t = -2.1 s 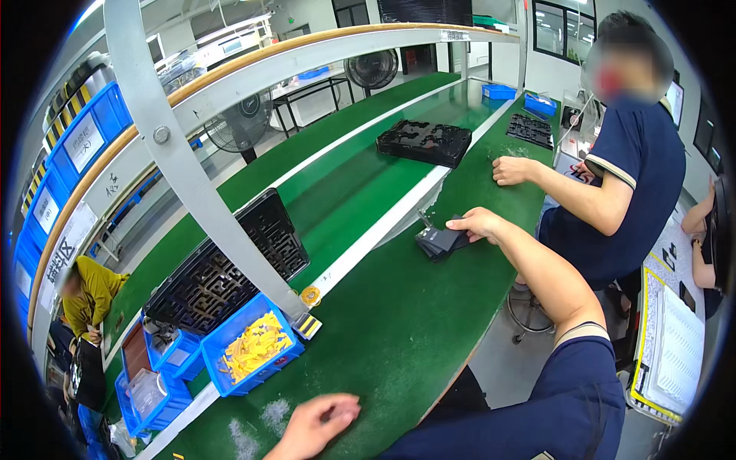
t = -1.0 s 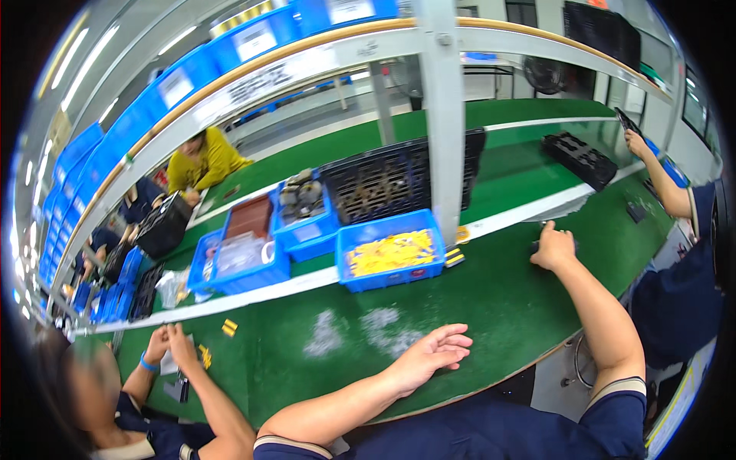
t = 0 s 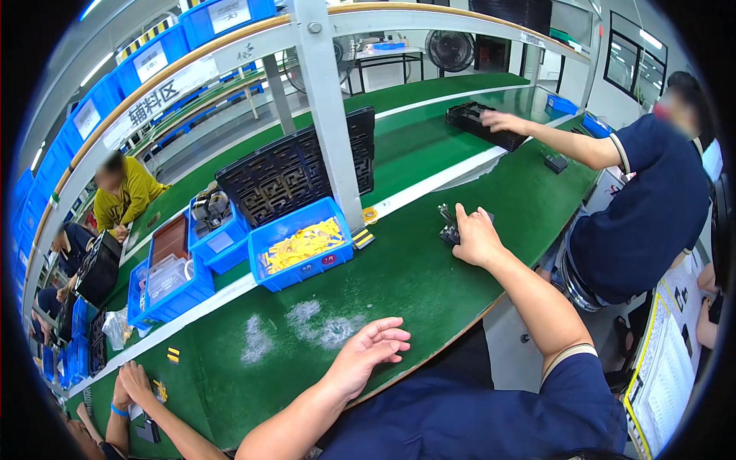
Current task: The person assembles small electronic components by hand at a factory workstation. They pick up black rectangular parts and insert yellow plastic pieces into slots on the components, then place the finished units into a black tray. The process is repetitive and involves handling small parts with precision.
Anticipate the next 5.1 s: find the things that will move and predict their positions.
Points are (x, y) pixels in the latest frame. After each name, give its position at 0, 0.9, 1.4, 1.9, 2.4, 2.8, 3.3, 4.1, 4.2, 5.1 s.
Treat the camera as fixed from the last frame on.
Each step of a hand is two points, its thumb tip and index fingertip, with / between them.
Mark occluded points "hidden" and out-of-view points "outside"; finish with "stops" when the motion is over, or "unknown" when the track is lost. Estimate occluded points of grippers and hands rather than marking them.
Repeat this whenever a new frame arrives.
stack of black L-shaped components: (457, 232) (430, 277) (351, 340) stops
left hand: (397, 343)/(400, 322) (391, 331)/(390, 312) (343, 366)/(309, 330) (347, 368)/(322, 334) (335, 357)/(326, 332) (338, 341)/(336, 324) (334, 341)/(331, 328) stops
right hand: (461, 247)/(463, 205) (428, 292)/(429, 238) (351, 364)/(340, 299) (357, 374)/(350, 303) (350, 366)/(343, 310) (353, 368)/(348, 307) (370, 368)/(358, 298) (359, 369)/(343, 296) stops

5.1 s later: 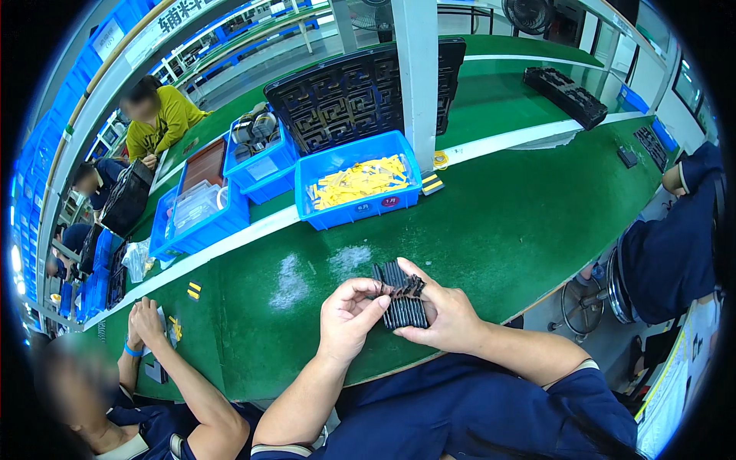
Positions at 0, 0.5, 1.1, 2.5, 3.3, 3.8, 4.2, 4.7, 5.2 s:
left hand: (384, 302)/(378, 288) (388, 304)/(379, 280) (385, 294)/(384, 282) (381, 297)/(383, 281) (385, 298)/(382, 283) (395, 295)/(392, 282) stops
right hand: (400, 331)/(405, 254) (401, 327)/(405, 245) (403, 337)/(400, 256) (408, 336)/(401, 256) (401, 333)/(399, 254) (407, 336)/(405, 253) (411, 333)/(410, 258) (411, 333)/(409, 262) (414, 319)/(409, 268)

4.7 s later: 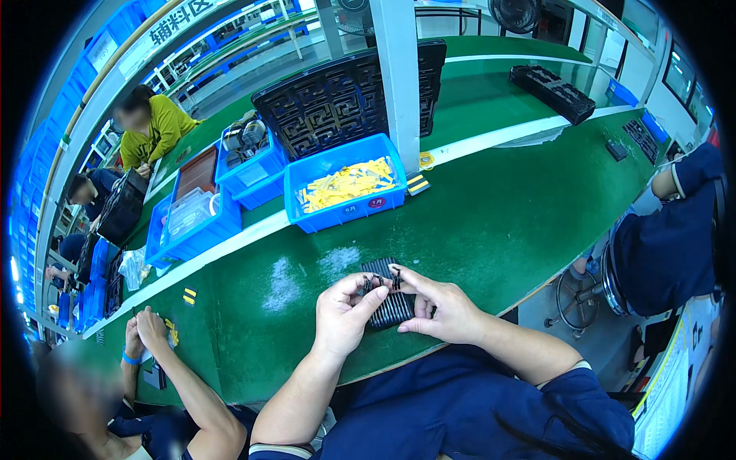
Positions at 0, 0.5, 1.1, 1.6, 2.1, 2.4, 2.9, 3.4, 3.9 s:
right hand: (402, 331)/(396, 261) (403, 316)/(396, 266) (390, 289)/(383, 277) (387, 290)/(385, 276) (388, 287)/(389, 280) (393, 279)/(385, 268) (384, 289)/(374, 272) stops

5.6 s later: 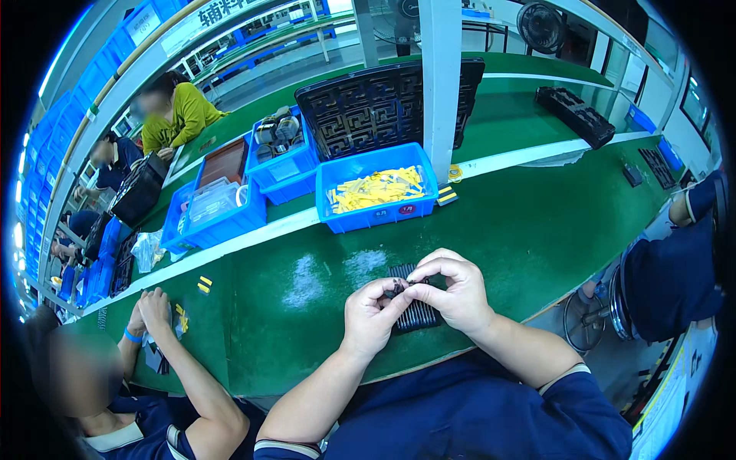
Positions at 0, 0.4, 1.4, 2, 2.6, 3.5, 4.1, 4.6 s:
left hand: (409, 292)/(407, 285) (408, 294)/(407, 284) (404, 295)/(406, 282) (403, 295)/(404, 285) (404, 294)/(405, 285) (403, 294)/(404, 288) (404, 296)/(405, 285) (408, 322)/(386, 278)
right hand: (408, 291)/(413, 279) (410, 289)/(409, 278) (405, 291)/(399, 275) (404, 290)/(400, 275) (407, 290)/(406, 278) (400, 293)/(399, 283) (399, 300)/(402, 258) (418, 342)/(450, 287)

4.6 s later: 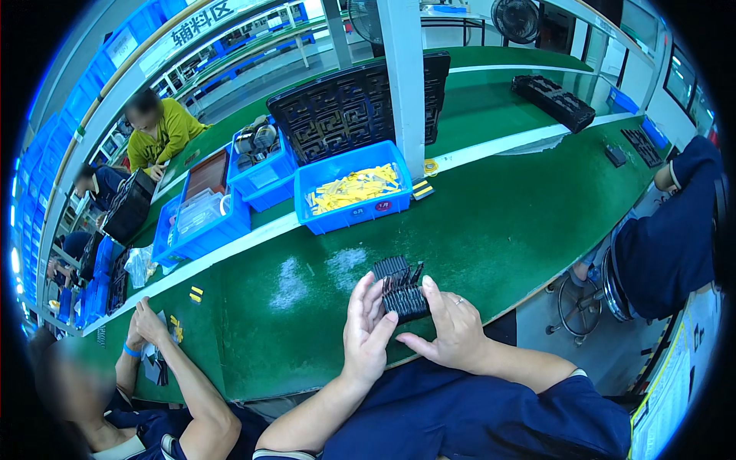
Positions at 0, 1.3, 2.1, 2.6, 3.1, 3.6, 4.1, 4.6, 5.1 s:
stack of black L-shaped components: (403, 296) (387, 320) stops
yellow and black adhesive strip: hidden hidden hidden hidden (423, 188) (419, 165) (387, 201) (365, 248) (380, 221)
left hand: (392, 315)/(368, 273) (374, 351)/(366, 318) (297, 253)/(295, 247) (314, 252)/(314, 247) (331, 249)/(329, 244) (324, 232)/(315, 211) (327, 221)/(322, 207) (357, 257)/(350, 238) (376, 302)/(359, 283)
right hand: (404, 336)/(429, 277) (470, 227)/(467, 204) (565, 135)/(571, 121) (441, 190)/(443, 181) (420, 185)/(431, 187) (419, 156)/(424, 165) (386, 196)/(386, 196) (363, 239)/(360, 235) (381, 221)/(379, 215)

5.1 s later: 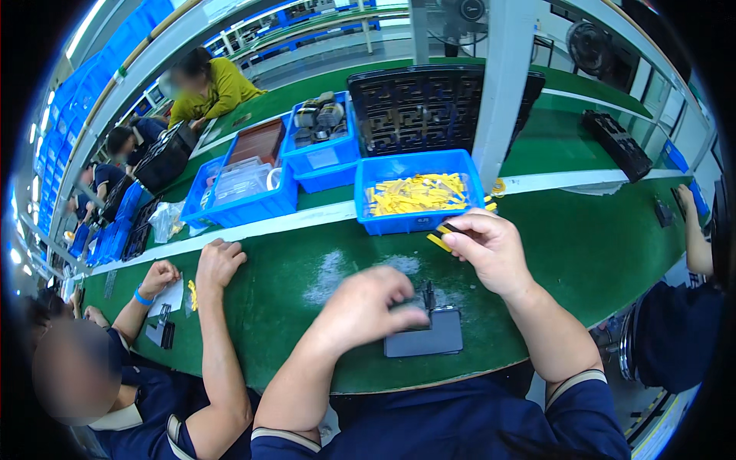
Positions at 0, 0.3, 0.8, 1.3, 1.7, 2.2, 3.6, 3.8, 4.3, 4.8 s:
black L-shaped component with flex cable: (434, 336) (432, 332) (415, 296) (419, 302) (419, 303) (419, 302) (415, 291) (415, 286) stops
yellow and black adhesive strip: (443, 237) (439, 251) (433, 263) (428, 273) (428, 274) (428, 273) (422, 265) (421, 265) (417, 260) (424, 264)
left hand: (419, 320)/(404, 296) (421, 351)/(417, 324) (401, 296)/(400, 286) (402, 297)/(402, 291) (403, 297)/(402, 291) (402, 297)/(401, 290) (400, 286)/(397, 281) (397, 287)/(396, 282) (398, 286)/(397, 284) (399, 293)/(402, 288)
right hand: (445, 239)/(443, 231) (445, 253)/(443, 243) (440, 262)/(437, 252) (432, 273)/(430, 264) (433, 273)/(429, 265) (435, 272)/(428, 263) (433, 280)/(435, 271) (435, 284)/(435, 274) (439, 275)/(432, 259) (437, 267)/(443, 258)

